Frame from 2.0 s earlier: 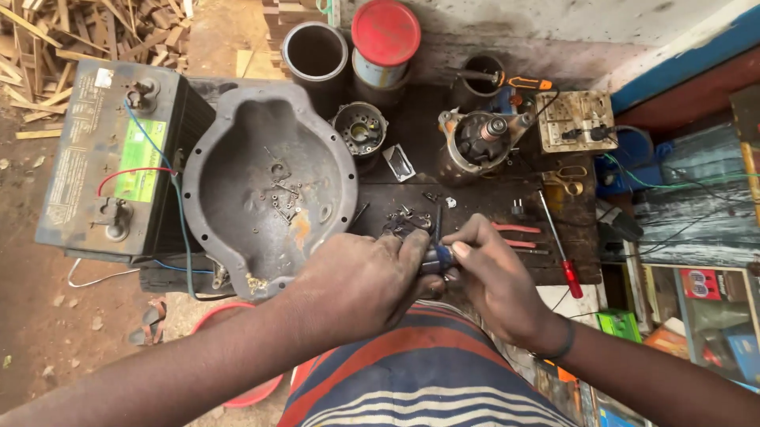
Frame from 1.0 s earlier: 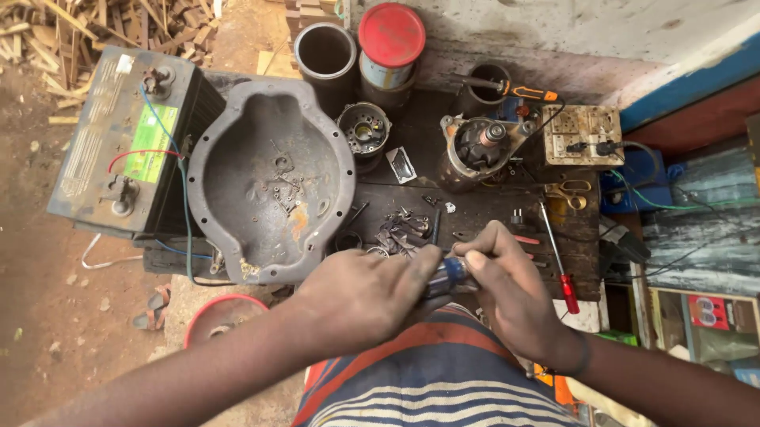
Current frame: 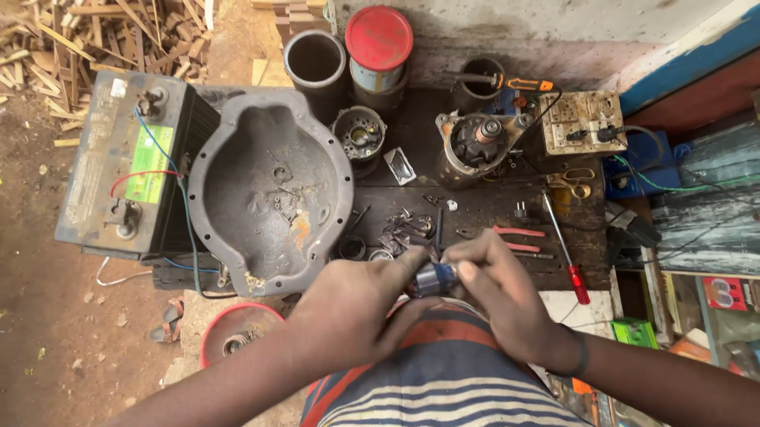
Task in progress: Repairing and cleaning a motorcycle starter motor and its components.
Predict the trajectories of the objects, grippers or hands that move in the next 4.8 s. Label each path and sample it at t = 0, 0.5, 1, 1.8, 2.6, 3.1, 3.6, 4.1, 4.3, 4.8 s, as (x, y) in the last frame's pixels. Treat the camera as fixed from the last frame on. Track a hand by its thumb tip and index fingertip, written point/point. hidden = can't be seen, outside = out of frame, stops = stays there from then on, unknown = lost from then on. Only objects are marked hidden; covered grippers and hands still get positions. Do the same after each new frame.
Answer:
blue and silver motor armature: (433, 280) (428, 283) (428, 312) (412, 297) (414, 289) (417, 293) (424, 283) (417, 285) (426, 285) (427, 297)
left hand: (427, 311)/(424, 261) (423, 311)/(424, 264) (429, 323)/(419, 324) (420, 320)/(411, 271) (420, 312)/(403, 269) (429, 311)/(410, 271) (432, 300)/(414, 254) (434, 301)/(419, 271) (443, 303)/(436, 297) (430, 299)/(408, 313)
right hand: (470, 267)/(458, 260) (466, 267)/(453, 266) (446, 318)/(444, 312) (448, 276)/(442, 272) (442, 270)/(432, 267) (455, 278)/(453, 284) (452, 266)/(446, 264) (449, 272)/(445, 271) (464, 297)/(462, 285) (452, 298)/(447, 289)

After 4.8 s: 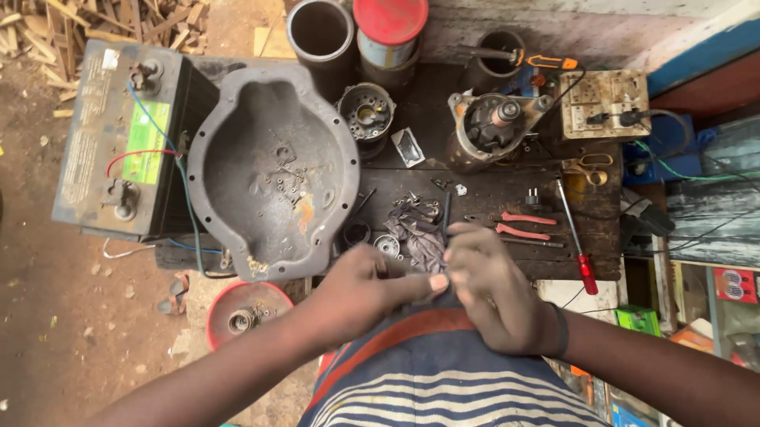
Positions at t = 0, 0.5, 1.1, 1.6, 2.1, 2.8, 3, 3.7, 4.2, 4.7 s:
blue and silver motor armature: (435, 288) (442, 274) (452, 330) (475, 351) (452, 308) (466, 309) (458, 301) (457, 318) (465, 328) (461, 321)
left hand: (438, 289)/(414, 302) (437, 273)/(431, 277) (458, 357)/(445, 292) (472, 372)/(473, 313) (468, 340)/(450, 314) (473, 321)/(465, 327) (466, 331)/(443, 281) (469, 307)/(454, 297) (454, 310)/(433, 322) (450, 309)/(430, 321)
right hand: (461, 291)/(456, 281) (461, 279)/(460, 272) (535, 298)/(524, 270) (516, 345)/(512, 318) (486, 295)/(484, 279) (499, 308)/(492, 302) (489, 277)/(483, 287) (489, 289)/(484, 283) (494, 315)/(487, 298) (484, 305)/(479, 288)

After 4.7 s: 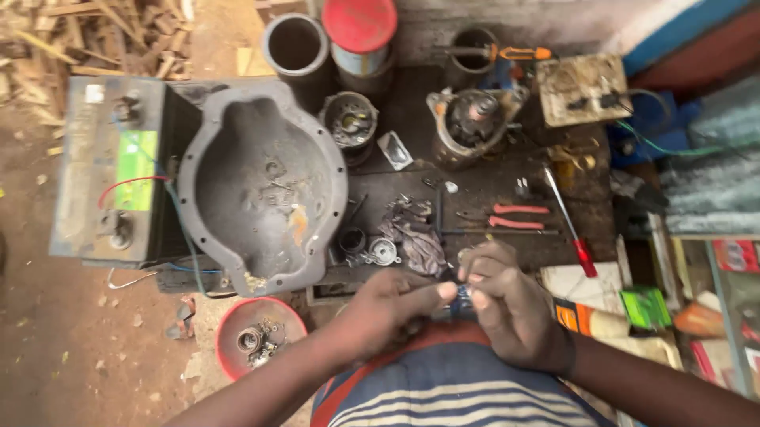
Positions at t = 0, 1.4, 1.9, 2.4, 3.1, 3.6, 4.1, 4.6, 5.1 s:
blue and silver motor armature: (455, 301) (563, 365) (503, 351) (450, 344) (477, 379) (422, 306) (417, 283) (416, 279) (418, 257)
left hand: (443, 291)/(427, 306) (552, 344)/(538, 345) (486, 334)/(470, 359) (468, 379)/(457, 320) (482, 401)/(470, 329) (433, 342)/(425, 298) (434, 309)/(422, 272) (425, 291)/(429, 268) (419, 265)/(416, 246)
right hand: (474, 281)/(468, 266) (595, 357)/(592, 343) (536, 350)/(524, 335) (513, 281)/(502, 261) (514, 380)/(517, 348) (460, 289)/(456, 277) (458, 267)/(452, 252) (447, 268)/(449, 257) (450, 242)/(449, 239)

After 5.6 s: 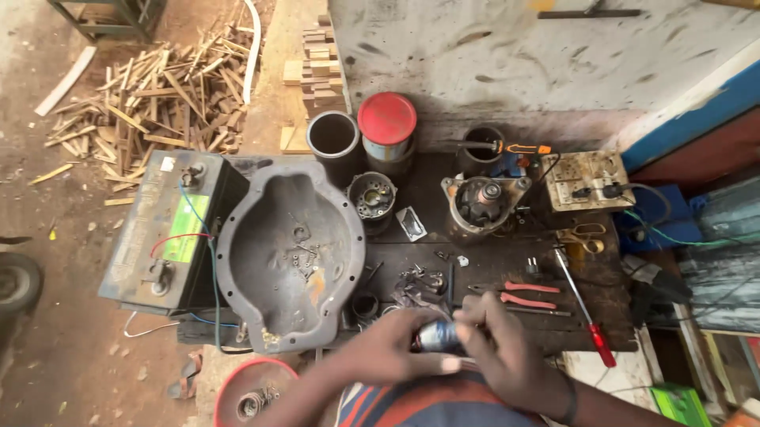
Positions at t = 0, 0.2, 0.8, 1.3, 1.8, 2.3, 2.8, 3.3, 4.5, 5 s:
blue and silver motor armature: (438, 336) (434, 339) (441, 312) (443, 317) (443, 328) (440, 324) (440, 337) (443, 325) (429, 390) (409, 357)
left hand: (447, 355)/(442, 327) (448, 359)/(449, 347) (449, 338)/(439, 316) (451, 342)/(439, 310) (448, 348)/(440, 318) (453, 355)/(444, 321) (449, 357)/(443, 329) (453, 334)/(436, 321) (398, 412)/(414, 369) (432, 410)/(424, 336)
right hand: (465, 318)/(465, 312) (454, 340)/(455, 327) (461, 299)/(462, 301) (466, 305)/(471, 312) (465, 311)/(468, 320) (473, 316)/(474, 317) (468, 332)/(469, 329) (474, 317)/(474, 323) (541, 377)/(532, 338) (459, 388)/(472, 350)

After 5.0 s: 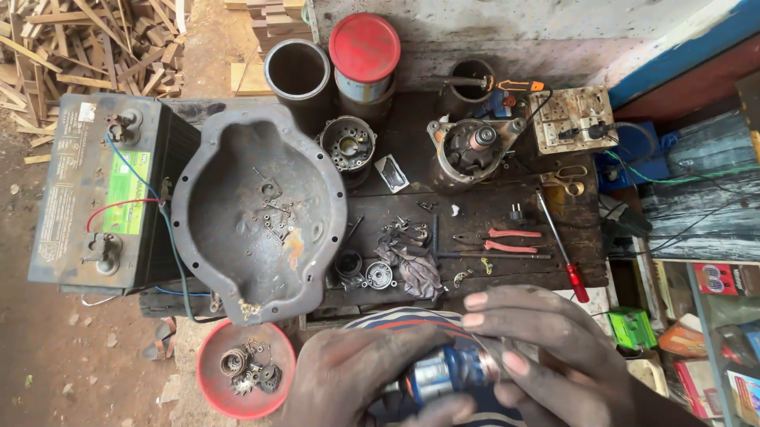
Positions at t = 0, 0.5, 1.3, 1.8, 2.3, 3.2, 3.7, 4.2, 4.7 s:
blue and silver motor armature: (442, 372) (450, 371) (410, 298) (336, 272) (390, 264) (397, 202) (400, 212) stops
round silver motor end cap: (379, 275) (379, 275) (379, 275) (379, 275) (379, 275) (379, 275) (379, 275) (381, 280) (424, 255)
small metal brush holder: (461, 278) (461, 278) (461, 278) (461, 278) (461, 278) (472, 273) (473, 275) (485, 296) (515, 294)
left hand: (464, 416)/(447, 332) (463, 404)/(443, 333) (409, 312)/(400, 282) (345, 288)/(348, 290) (389, 270)/(379, 278) (395, 214)/(383, 194) (391, 260)/(383, 244) (395, 296)/(381, 265) (471, 280)/(431, 248)
right hand: (493, 389)/(512, 352) (485, 376)/(483, 342) (417, 276)/(424, 283) (445, 261)/(444, 280) (478, 223)/(477, 239) (473, 275)/(475, 273) (474, 278)/(477, 275) (488, 299)/(491, 294) (517, 293)/(518, 285)

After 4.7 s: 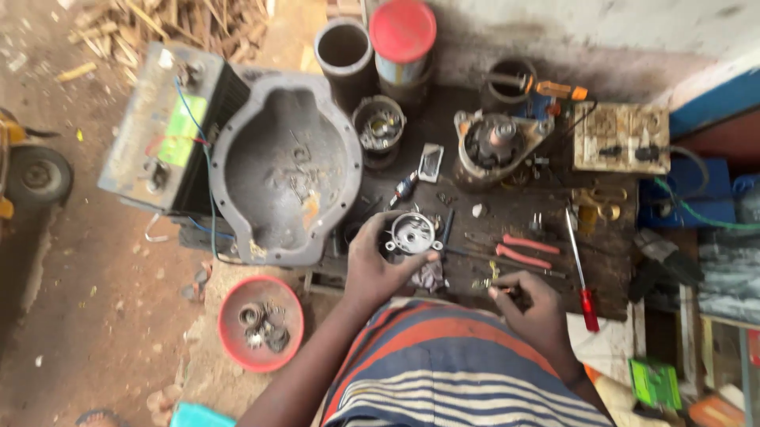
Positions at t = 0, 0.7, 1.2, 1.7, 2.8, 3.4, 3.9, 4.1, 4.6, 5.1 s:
round silver motor end cap: (412, 234) (461, 296) (455, 314) (456, 319) (452, 317) (446, 313) (444, 315) (444, 316) (447, 319) (451, 319)
small metal brush holder: (482, 283) (507, 324) (453, 313) (430, 298) (422, 285) (504, 255) (452, 292) (439, 294) (395, 286) (401, 288)
left hand: (432, 254)/(401, 216) (457, 338)/(470, 256) (423, 332)/(465, 258) (424, 331)/(448, 273) (424, 324)/(440, 268) (410, 311)/(451, 273) (404, 288)/(451, 272) (402, 291)/(449, 272) (403, 299)/(439, 277) (408, 298)/(435, 274)
right hand: (493, 289)/(497, 282) (527, 333)/(534, 318) (474, 328)/(482, 315) (459, 316)/(459, 305) (450, 309)/(447, 300) (540, 285)/(552, 287) (489, 316)/(497, 307) (474, 318)/(481, 310) (435, 314)/(431, 301) (432, 306)/(430, 292)

